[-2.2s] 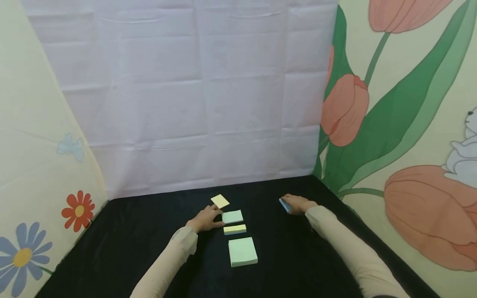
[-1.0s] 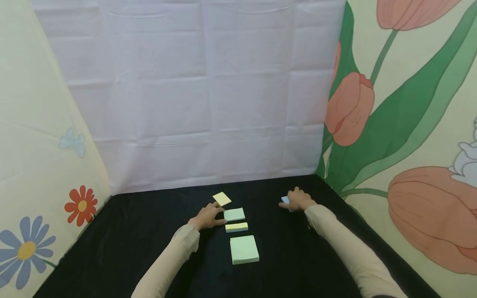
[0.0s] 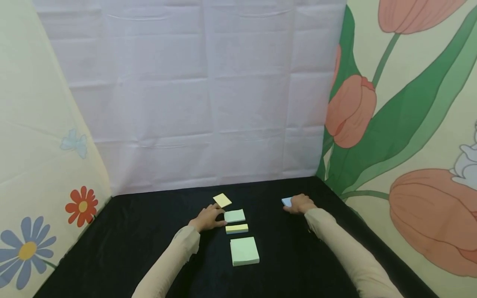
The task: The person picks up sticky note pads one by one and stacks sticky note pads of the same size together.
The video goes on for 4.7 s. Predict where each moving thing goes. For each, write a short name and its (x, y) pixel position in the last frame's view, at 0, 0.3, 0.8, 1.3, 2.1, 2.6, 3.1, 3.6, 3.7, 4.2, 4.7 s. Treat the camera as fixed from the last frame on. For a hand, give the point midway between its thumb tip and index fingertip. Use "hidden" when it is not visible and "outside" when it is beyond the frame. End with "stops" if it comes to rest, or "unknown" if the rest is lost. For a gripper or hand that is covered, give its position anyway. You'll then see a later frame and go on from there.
blue sticky note pad: (288, 202) (287, 202) (288, 202) (286, 202) (278, 203) (271, 205) (265, 207) (260, 208) (259, 208) (256, 208) (252, 209)
right hand: (300, 210) (301, 210) (301, 209) (298, 209) (291, 209) (285, 209) (278, 211) (272, 211) (271, 211) (268, 211) (262, 211)

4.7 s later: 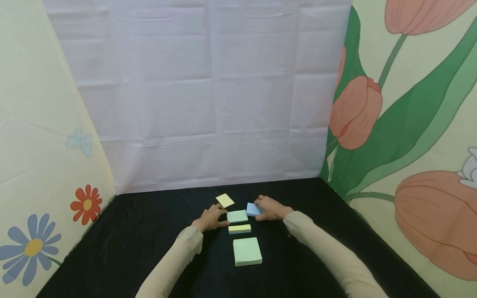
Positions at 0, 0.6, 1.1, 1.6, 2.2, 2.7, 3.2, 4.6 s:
blue sticky note pad: (254, 209) (250, 211) (247, 212) (244, 213) (241, 213) (239, 214) stops
right hand: (265, 212) (260, 213) (256, 215) (254, 215) (251, 215) stops

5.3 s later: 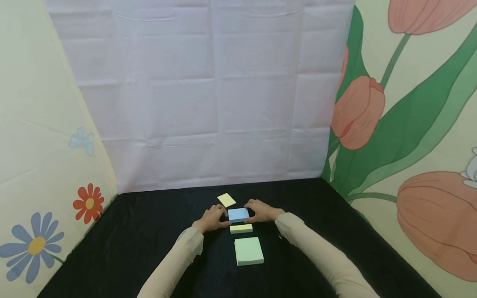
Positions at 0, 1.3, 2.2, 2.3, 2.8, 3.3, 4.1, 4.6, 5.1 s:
left hand: (239, 222) (236, 217) (236, 203) (235, 202) (234, 201) (235, 201) (235, 202) (233, 205) (232, 206)

